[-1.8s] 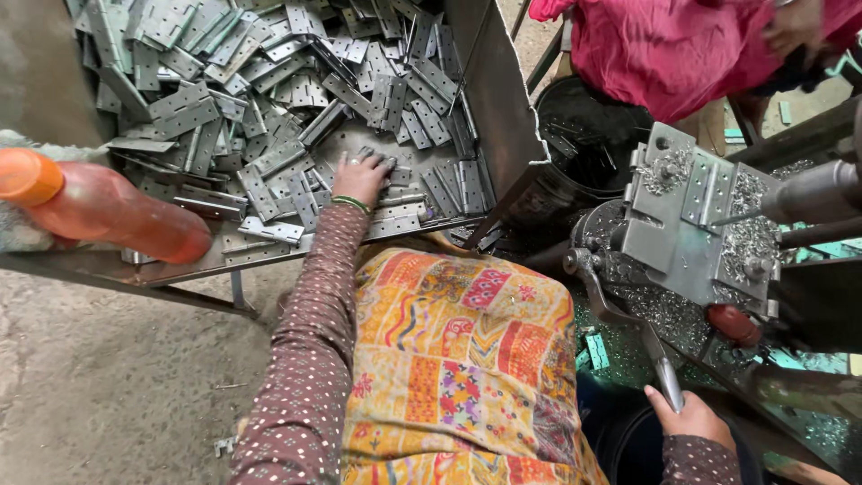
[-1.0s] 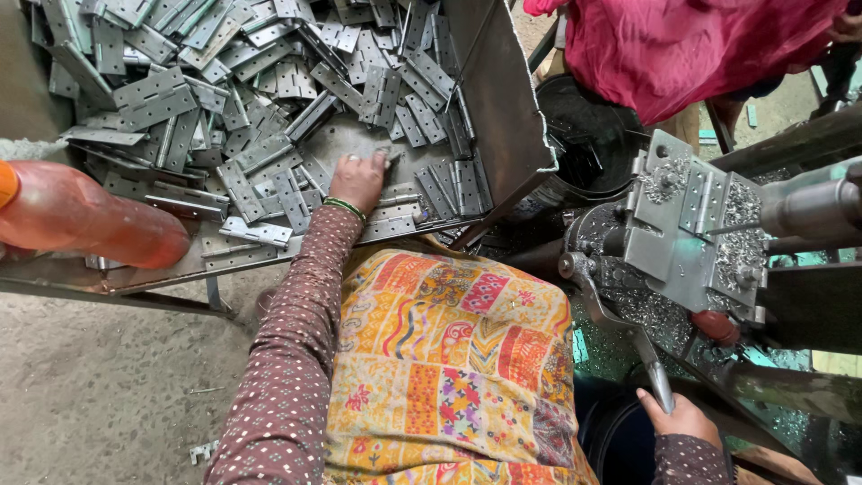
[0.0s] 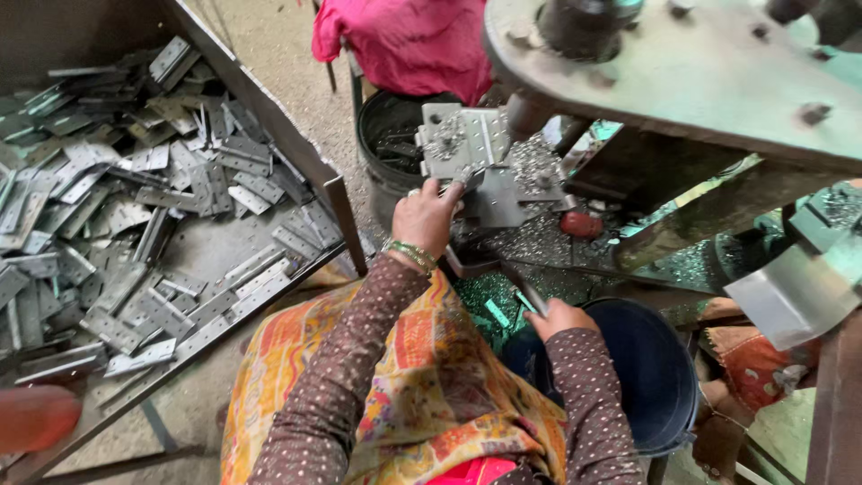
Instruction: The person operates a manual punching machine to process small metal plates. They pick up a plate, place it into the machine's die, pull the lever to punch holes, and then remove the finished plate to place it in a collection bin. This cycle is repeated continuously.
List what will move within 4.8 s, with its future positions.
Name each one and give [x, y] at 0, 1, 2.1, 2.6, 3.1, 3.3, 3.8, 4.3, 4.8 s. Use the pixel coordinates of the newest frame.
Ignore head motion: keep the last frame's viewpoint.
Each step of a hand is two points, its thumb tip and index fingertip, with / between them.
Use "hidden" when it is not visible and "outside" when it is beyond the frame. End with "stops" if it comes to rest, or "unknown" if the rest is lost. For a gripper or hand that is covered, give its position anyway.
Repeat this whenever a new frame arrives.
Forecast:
metal machine lever: [509, 275] [568, 313] [568, 313] [533, 276] [542, 286] [524, 272] [523, 274] [519, 272] [510, 281]
steel hinge plate: [465, 182] [568, 277] [552, 287] [526, 210] [531, 242] [501, 184] [502, 196] [490, 175] [492, 176]
left hand: [454, 203]/[459, 181] [556, 304]/[542, 270] [533, 292]/[520, 269] [512, 242]/[520, 221] [533, 268]/[538, 247] [518, 222]/[521, 195] [530, 224]/[491, 205] [493, 214]/[484, 196] [494, 205]/[492, 186]
right hand: [526, 316]/[550, 320] [573, 278]/[557, 274] [565, 299]/[556, 289] [566, 286]/[553, 271] [555, 281]/[555, 273] [553, 281]/[554, 275] [540, 286]/[549, 287] [531, 288]/[544, 286] [517, 323]/[540, 319]

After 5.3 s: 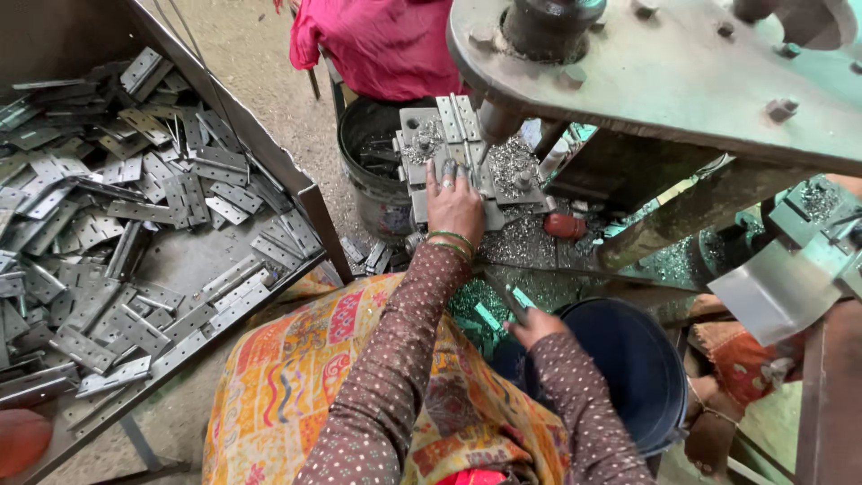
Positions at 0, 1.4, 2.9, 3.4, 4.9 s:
metal machine lever: [496, 284] [508, 272] [498, 273] [493, 273] [490, 276]
steel hinge plate: [466, 166] [499, 216] [472, 182] [470, 183] [462, 147]
left hand: [471, 192]/[478, 166] [495, 244]/[490, 233] [495, 209]/[472, 201] [484, 207]/[468, 192] [469, 192]/[463, 190]
right hand: [505, 323]/[526, 324] [543, 277]/[555, 274] [530, 287]/[539, 293] [507, 297]/[526, 311] [499, 317]/[522, 314]

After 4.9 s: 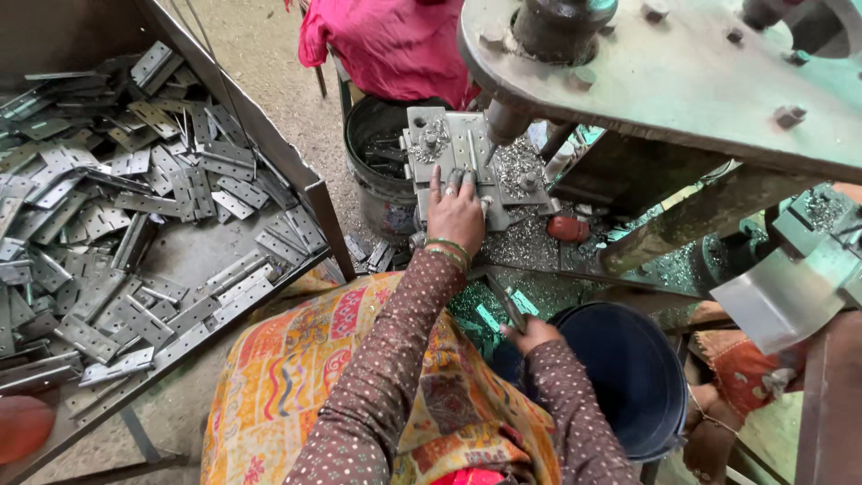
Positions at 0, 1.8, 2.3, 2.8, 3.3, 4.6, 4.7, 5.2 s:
metal machine lever: [493, 283] hidden [513, 262] [503, 266] [501, 268] [496, 286] stops
steel hinge plate: [471, 154] [479, 137] [479, 137] [479, 137] [479, 137] [479, 137] [479, 137] [474, 114]
steel hinge plate: hidden hidden [116, 271] [154, 283] [421, 171] [485, 176] [485, 176] [481, 161]
left hand: [476, 198]/[471, 195] [150, 298]/[143, 298] [115, 274]/[104, 262] [169, 287]/[168, 280] [430, 197]/[420, 187] [495, 204]/[479, 190] [495, 204]/[480, 190] [488, 193]/[480, 190]

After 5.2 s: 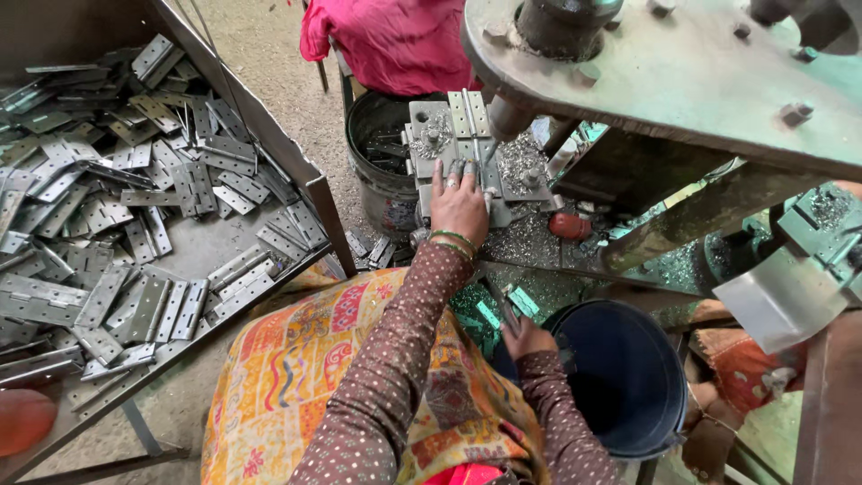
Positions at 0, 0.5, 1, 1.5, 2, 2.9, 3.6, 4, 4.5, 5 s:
steel hinge plate: [475, 162] [473, 149] [472, 137] [489, 200] [480, 167] [479, 185] [477, 160] [475, 158] [473, 151] [478, 139]
left hand: [483, 194]/[475, 191] [479, 181]/[471, 175] [475, 176]/[469, 171] [486, 236]/[488, 220] [498, 192]/[492, 184] [500, 209]/[473, 183] [482, 190]/[473, 174] [479, 189]/[469, 179] [480, 199]/[472, 195] [473, 205]/[467, 187]
right hand: [502, 323]/[520, 327] [501, 323]/[521, 326] [504, 323]/[523, 324] [523, 290]/[541, 292] [523, 292]/[539, 295] [520, 295]/[536, 299] [506, 317]/[529, 317] stops

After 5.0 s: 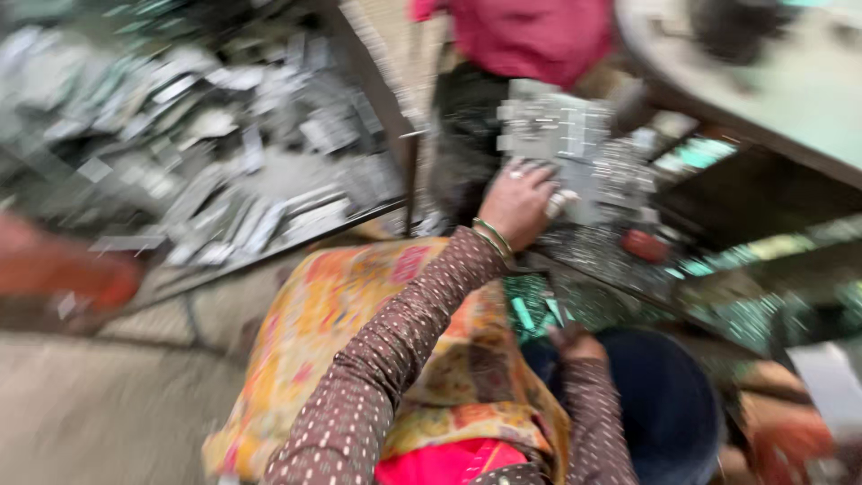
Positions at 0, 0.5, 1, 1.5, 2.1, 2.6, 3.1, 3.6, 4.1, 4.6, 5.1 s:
metal machine lever: [552, 290] [548, 268] [567, 275] [562, 277] [569, 284] [573, 289] [569, 280] [548, 293] stops
steel hinge plate: [583, 131] [583, 131] [583, 131] [583, 131] [583, 131] [583, 131] [583, 131] [572, 132] [575, 114] hidden hidden
steel hinge plate: hidden [251, 229] [324, 200] [544, 185] [579, 215] [573, 213] [569, 185] [567, 183] [570, 164] [569, 155] [575, 137]
left hand: [556, 198]/[554, 179] [272, 234]/[239, 216] [332, 217]/[337, 202] [547, 211]/[552, 173] [571, 240]/[564, 218] [566, 248]/[559, 219] [568, 224]/[555, 223] [573, 211]/[554, 209] [569, 192]/[562, 172] [572, 188]/[558, 186] [567, 179]/[559, 177]
right hand: [551, 326]/[570, 329] [570, 314]/[595, 332] [576, 319]/[600, 329] [563, 317]/[586, 326] [563, 315]/[589, 325] [563, 315]/[588, 329] [561, 314]/[588, 326] [547, 325]/[561, 335] [547, 329]/[566, 340] stops

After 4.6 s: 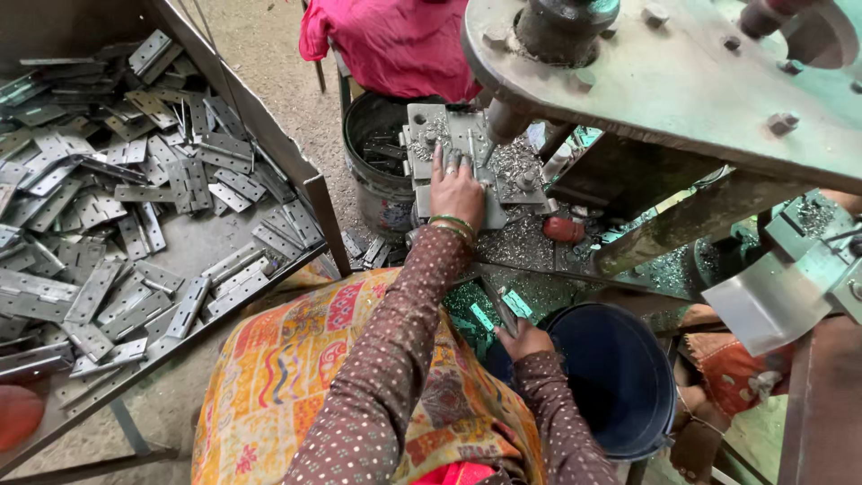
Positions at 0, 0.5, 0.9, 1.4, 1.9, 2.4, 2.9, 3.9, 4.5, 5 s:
metal machine lever: [488, 286] [489, 282] [497, 274] [514, 279] [514, 279] [514, 279] [514, 279] [491, 283] [495, 272] [497, 272]
steel hinge plate: [470, 154] [471, 136] [475, 158] [516, 231] [479, 158] [417, 149] [476, 187] [475, 182] [472, 157] [472, 138]
left hand: [480, 184]/[468, 185] [474, 176]/[468, 176] [479, 206]/[472, 206] [519, 254]/[505, 244] [495, 172]/[487, 165] [444, 184]/[423, 154] [488, 210]/[464, 177] [485, 200]/[473, 184] [479, 185]/[469, 180] [483, 195]/[471, 186]
right hand: [498, 324]/[517, 331] [499, 320]/[521, 327] [518, 295]/[535, 302] [561, 272]/[573, 270] [560, 274]/[571, 273] [557, 276]/[561, 279] [550, 279]/[556, 283] [501, 323]/[522, 321] [508, 314]/[528, 314] [508, 316]/[531, 318]

